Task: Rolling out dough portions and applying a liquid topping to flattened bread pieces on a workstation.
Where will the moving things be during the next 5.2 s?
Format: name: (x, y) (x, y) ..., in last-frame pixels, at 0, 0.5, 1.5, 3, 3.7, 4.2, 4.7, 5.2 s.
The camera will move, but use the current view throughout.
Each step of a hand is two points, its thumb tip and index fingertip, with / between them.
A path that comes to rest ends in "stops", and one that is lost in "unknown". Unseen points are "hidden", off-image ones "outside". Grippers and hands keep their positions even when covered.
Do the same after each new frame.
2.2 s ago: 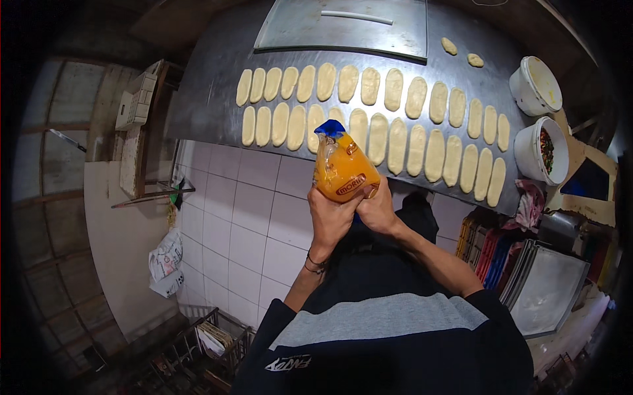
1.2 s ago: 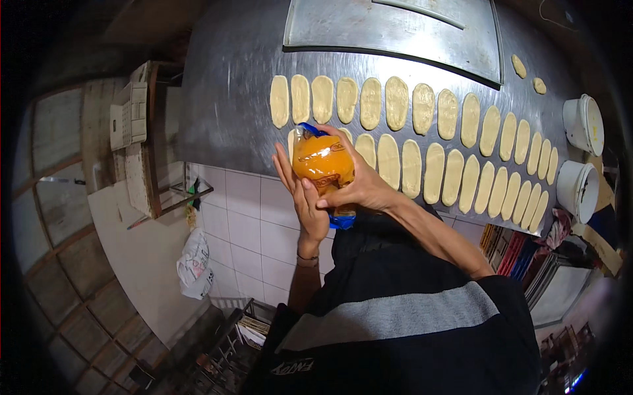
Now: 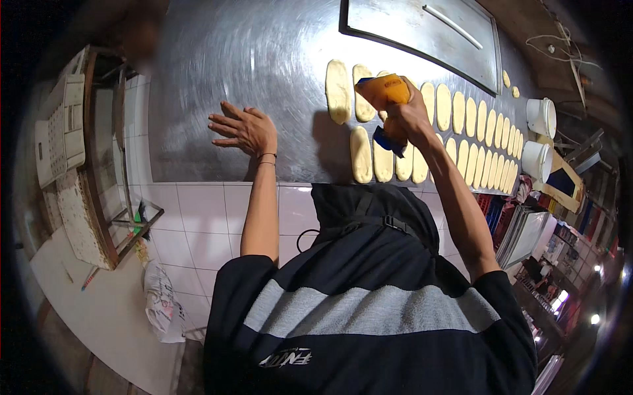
orange sauce pouch with blue ends: (387, 97) (385, 84) (371, 123) (363, 137) (360, 96) (336, 104) (328, 135) (343, 148)
left hand: (246, 108)/(222, 103) (268, 115)/(240, 108) (252, 139)/(226, 132) (222, 139)/(200, 133) (264, 125)/(247, 111) (244, 141)/(229, 126) unknown
right hand: (382, 107)/(385, 86) (375, 79)/(381, 71) (359, 116)/(370, 110) (352, 130)/(366, 124) (351, 92)/(366, 92) (330, 108)/(346, 100) (325, 139)/(338, 132) (336, 146)/(351, 144)

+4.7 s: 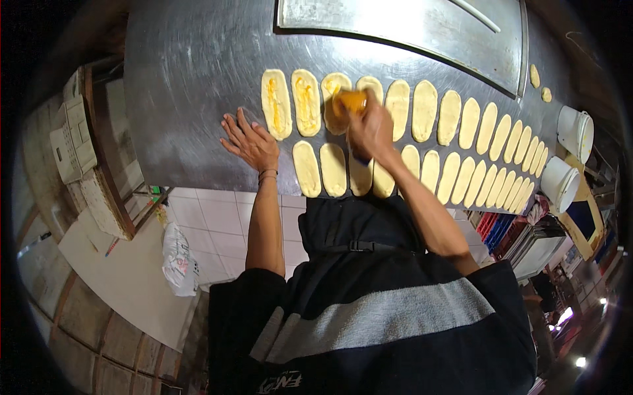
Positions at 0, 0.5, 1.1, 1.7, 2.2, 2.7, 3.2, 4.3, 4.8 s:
orange sauce pouch with blue ends: (353, 107) (369, 121) (368, 147) (399, 113) (419, 113) (427, 105) (392, 107) (359, 96) (386, 102)
right hand: (350, 111)/(364, 104) (362, 119)/(378, 117) (363, 139)/(377, 134) (388, 108)/(401, 112) (411, 103)/(423, 106) (418, 93)/(429, 98) (388, 106)/(399, 99) (348, 90)/(367, 96) (375, 99)/(392, 104)

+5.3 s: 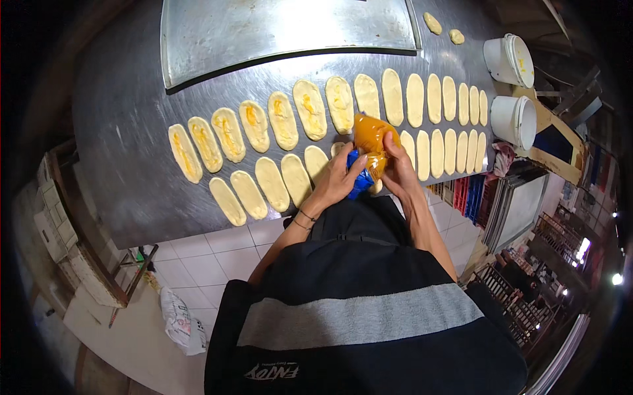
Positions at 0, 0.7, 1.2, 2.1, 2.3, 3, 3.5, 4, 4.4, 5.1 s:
orange sauce pouch with blue ends: (374, 144) (404, 136) (404, 90) (387, 92) (366, 88) (371, 81) (369, 87) (380, 92) (385, 134) (394, 83)
left hand: (358, 155)/(355, 144) (378, 155)/(380, 137) (358, 169)/(358, 157) (341, 158)/(340, 148) (339, 153)/(338, 142) (335, 153)/(325, 140) (325, 174)/(316, 161) (290, 184)/(275, 187) (302, 207)/(284, 192) (304, 195)/(294, 178)
right hand: (386, 133)/(371, 127) (387, 140)/(402, 116) (408, 90)/(411, 80) (394, 89)/(397, 82) (374, 91)/(370, 83) (377, 77)/(376, 67) (374, 90)/(375, 78) (388, 98)/(389, 86) (389, 138)/(392, 120) (395, 91)/(394, 79)

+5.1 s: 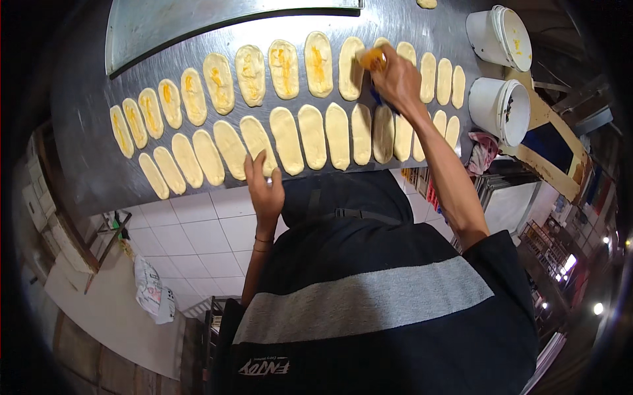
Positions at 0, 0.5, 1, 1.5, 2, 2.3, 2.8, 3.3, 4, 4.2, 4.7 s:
orange sauce pouch with blue ends: (374, 62) (349, 37) (321, 32) (357, 29) (362, 30) (371, 67) (393, 66) (402, 47) (356, 43) (361, 60) (386, 74)
left hand: (274, 170)/(265, 153) (317, 150)/(314, 162) (299, 146)/(294, 164) (293, 154)/(289, 164) (331, 146)/(319, 151) (336, 153)/(325, 157) (355, 142)/(349, 141) (355, 134)/(350, 133) (349, 136)/(340, 138) (345, 141)/(335, 142) (336, 139)/(325, 142)
right hand: (374, 71)/(375, 58) (350, 46)/(351, 37) (325, 40)/(327, 32) (359, 37)/(358, 27) (362, 38)/(362, 26) (376, 70)/(373, 59) (394, 72)/(396, 64) (401, 53)/(403, 45) (361, 46)/(367, 39) (370, 66)/(370, 54) (391, 74)/(393, 62)

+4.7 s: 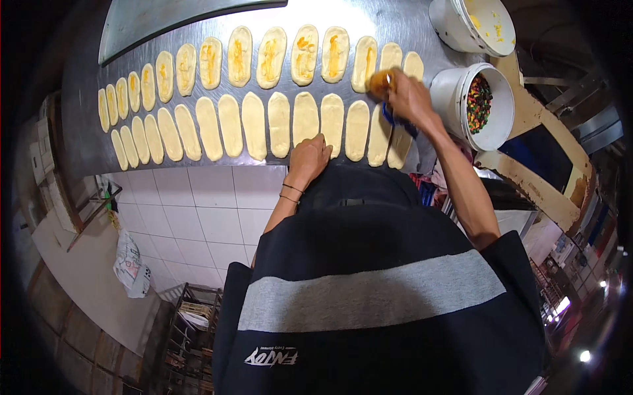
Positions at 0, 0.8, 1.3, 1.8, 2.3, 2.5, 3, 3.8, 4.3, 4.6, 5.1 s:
orange sauce pouch with blue ends: (384, 85) (394, 87) (387, 79) (411, 76) (420, 78) (420, 102) (440, 106) (404, 117) (384, 97) (384, 71) (376, 69)
left hand: (331, 147)/(320, 148) (349, 130)/(344, 125) (324, 139)/(321, 134) (315, 138)/(312, 133) (301, 124)/(301, 117) (272, 119)/(273, 113) (265, 129)/(266, 125) (319, 99)/(320, 94) (345, 110)/(345, 104) (335, 102)/(336, 97) (318, 106)/(320, 101)
right hand: (388, 85)/(392, 74) (395, 85)/(404, 83) (384, 80)/(395, 79) (409, 74)/(425, 81) (419, 81)/(431, 83) (424, 98)/(433, 96) (439, 106)/(447, 105) (412, 125)/(411, 114) (395, 100)/(392, 91) (389, 75)/(391, 70) (380, 75)/(381, 69)

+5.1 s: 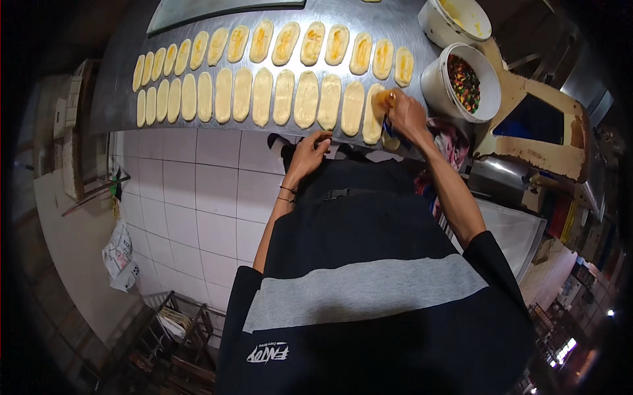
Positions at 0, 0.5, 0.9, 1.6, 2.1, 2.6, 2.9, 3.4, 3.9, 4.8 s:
orange sauce pouch with blue ends: (386, 102) (382, 104) (393, 122) (358, 117) (357, 133) (357, 138) (360, 104) (354, 108) (363, 110) (351, 131)
left hand: (329, 140)/(332, 135) (316, 144)/(320, 141) (322, 143)/(324, 139) (321, 153)/(321, 145) (313, 153)/(315, 146) (308, 144)/(311, 138) (297, 141)/(300, 135) (295, 152)/(299, 147) (293, 155)/(297, 149) (298, 142)/(304, 138)
right hand: (390, 108)/(391, 102) (386, 109)/(389, 105) (396, 127)/(399, 122) (361, 119)/(365, 116) (362, 134)/(362, 130) (358, 134)/(356, 133) (362, 110)/(367, 109) (360, 110)/(362, 107) (369, 114)/(373, 113) (352, 137)/(354, 132)

